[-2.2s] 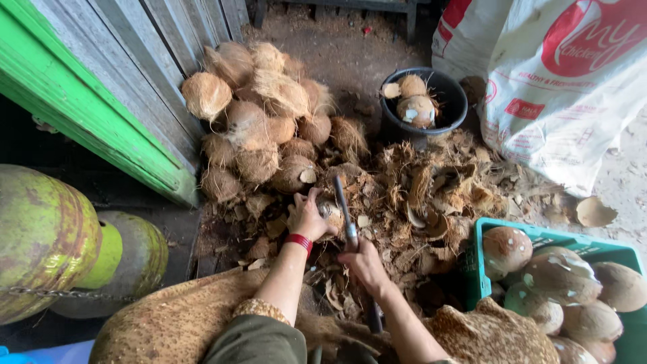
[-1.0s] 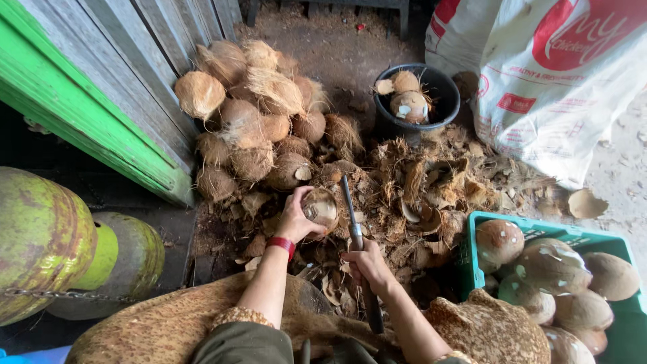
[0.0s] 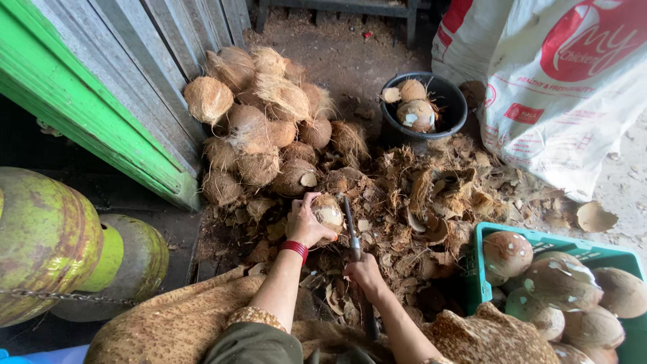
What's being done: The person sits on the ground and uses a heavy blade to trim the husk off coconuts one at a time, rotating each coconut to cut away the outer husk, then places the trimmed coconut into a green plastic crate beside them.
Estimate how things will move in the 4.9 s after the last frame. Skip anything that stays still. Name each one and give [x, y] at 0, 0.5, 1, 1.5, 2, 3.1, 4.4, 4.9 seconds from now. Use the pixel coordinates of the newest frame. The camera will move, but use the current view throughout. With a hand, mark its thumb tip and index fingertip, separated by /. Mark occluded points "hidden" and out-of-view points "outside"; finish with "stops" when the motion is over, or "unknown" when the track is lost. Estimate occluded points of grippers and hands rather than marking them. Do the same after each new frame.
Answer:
heavy steel blade with handle: [351, 230] [349, 230] [352, 233] [354, 227] [351, 221] [352, 229] [341, 211] [345, 221]

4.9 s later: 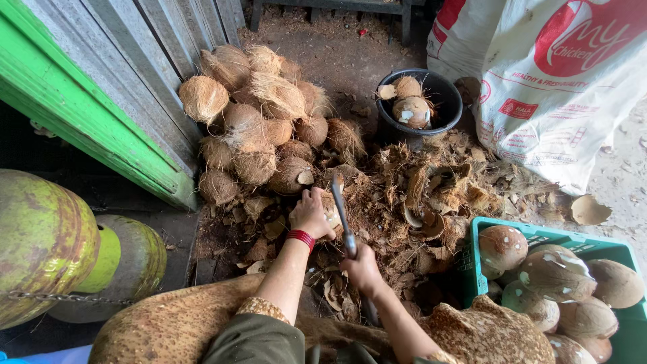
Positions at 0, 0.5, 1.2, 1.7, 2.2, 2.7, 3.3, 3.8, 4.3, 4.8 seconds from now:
heavy steel blade with handle: [343, 218] [368, 202] [371, 200] [323, 205] [340, 207] [348, 230] [339, 220] [334, 206] [353, 217] [346, 226]
smooth tan coconut: [327, 210] [329, 212] [326, 217] [317, 216] [323, 218] [314, 219] [325, 220] [321, 219] [318, 218] [324, 217]
left hand: [333, 237]/[318, 193] [334, 239]/[322, 191] [333, 242]/[316, 196] [333, 240]/[310, 197] [330, 243]/[312, 193] [332, 231]/[291, 199] [336, 237]/[313, 204] [333, 241]/[315, 202] [332, 235]/[303, 202] [336, 239]/[313, 202]
right hand: [344, 265]/[347, 257] [354, 251]/[362, 249] [353, 248]/[361, 248] [340, 255]/[338, 251] [344, 261]/[350, 259] [345, 274]/[349, 271] [350, 257]/[349, 256] [341, 259]/[343, 255] [348, 264]/[356, 262] [344, 269]/[349, 265]

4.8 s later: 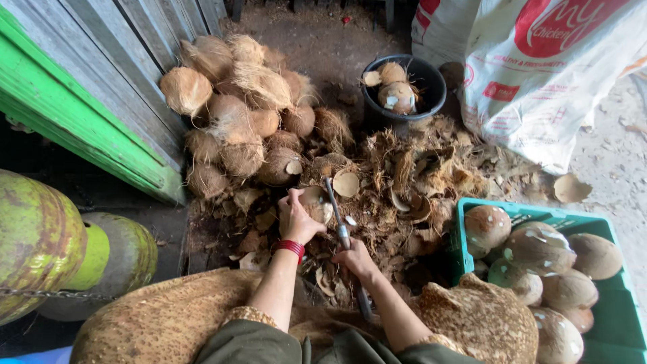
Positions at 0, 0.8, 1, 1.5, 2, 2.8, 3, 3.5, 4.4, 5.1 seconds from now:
heavy steel blade with handle: [337, 213] [341, 198] [332, 207] [356, 200] [347, 211] [348, 212] [322, 197] [345, 196] [336, 213] [359, 191]
left hand: [328, 227]/[303, 191] [321, 231]/[295, 193] [323, 230]/[297, 191] [317, 230]/[303, 189] [318, 227]/[303, 189] [329, 226]/[306, 191] [336, 221]/[307, 192] [330, 227]/[313, 191] [325, 227]/[308, 189] [327, 234]/[317, 188]
right hand: [337, 255]/[341, 252] [344, 248]/[348, 248] [335, 245]/[334, 246] [352, 248]/[358, 245] [341, 252]/[344, 252] [350, 253]/[352, 252] [341, 251]/[342, 251] [345, 249]/[350, 246] [336, 254]/[342, 248] [353, 251]/[361, 247]

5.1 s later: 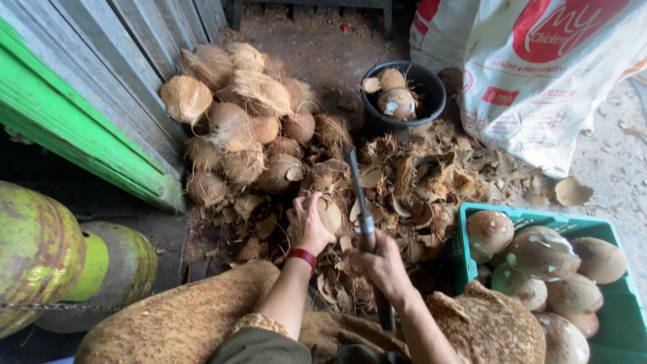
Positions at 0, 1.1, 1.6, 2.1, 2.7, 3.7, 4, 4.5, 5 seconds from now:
heavy steel blade with handle: [360, 197] [339, 223] [343, 222] [345, 220] [336, 222] [328, 203] [357, 220] [327, 209] [330, 198]
smooth tan coconut: [325, 215] [304, 213] [315, 211] [305, 215] [303, 217] [318, 214] [317, 212] [320, 209] [327, 208]
left hand: [328, 241]/[318, 195] [314, 233]/[295, 196] [327, 232]/[306, 193] [319, 229]/[287, 203] [316, 227]/[282, 208] [330, 232]/[313, 197] [325, 234]/[308, 193] [320, 230]/[310, 183] [332, 230]/[319, 184]
right hand: [355, 258]/[363, 254] [337, 270]/[342, 266] [343, 266]/[349, 262] [337, 263]/[342, 259] [332, 263]/[338, 261] [340, 255]/[340, 250] [348, 264]/[353, 263] [349, 254]/[346, 245] [343, 257]/[345, 250]

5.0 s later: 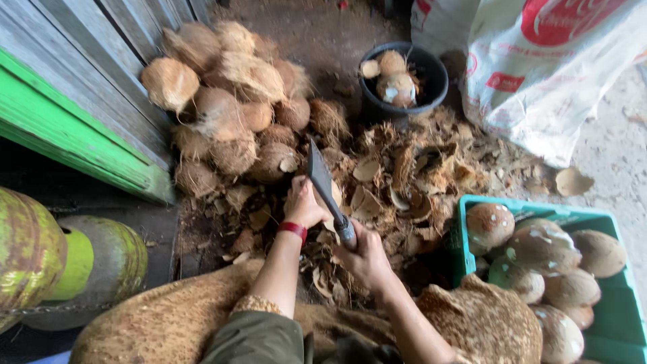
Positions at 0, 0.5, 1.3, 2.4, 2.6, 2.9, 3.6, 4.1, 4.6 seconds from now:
heavy steel blade with handle: [326, 190] [351, 201] [354, 185] [341, 214] [334, 181] [353, 210] [345, 211] [355, 210] [355, 197]
smooth tan coconut: [322, 198] [314, 199] [311, 205] [309, 203] [318, 202] [312, 202] [321, 200] [329, 198] [282, 174]
left hand: [328, 221]/[315, 174] [323, 221]/[306, 178] [320, 223]/[308, 188] [321, 223]/[306, 182] [328, 224]/[313, 185] [318, 221]/[308, 181] [329, 225]/[324, 186] [327, 223]/[326, 181] [268, 180]/[270, 163]
right hand: [339, 251]/[341, 243] [347, 250]/[353, 250] [346, 244]/[352, 242] [337, 260]/[345, 256] [341, 250]/[344, 246] [345, 257]/[349, 258] [344, 259]/[349, 257] [343, 262]/[347, 257] [345, 250]/[353, 244]

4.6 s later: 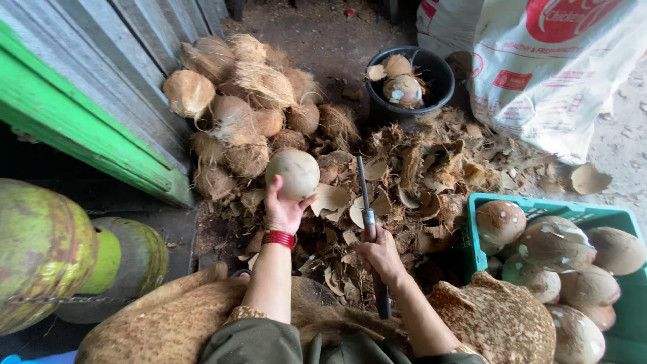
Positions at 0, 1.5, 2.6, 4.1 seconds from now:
heavy steel blade with handle: [365, 197] [355, 207] [422, 180] [370, 233]
smooth tan coconut: [293, 175] outside hidden hidden
left hand: [280, 181]/[282, 165] outside/[522, 323] [258, 193]/[245, 191] [247, 126]/[205, 120]
right hand: [356, 249]/[363, 244] [354, 250]/[361, 232] [388, 194]/[388, 198] [346, 277]/[349, 274]

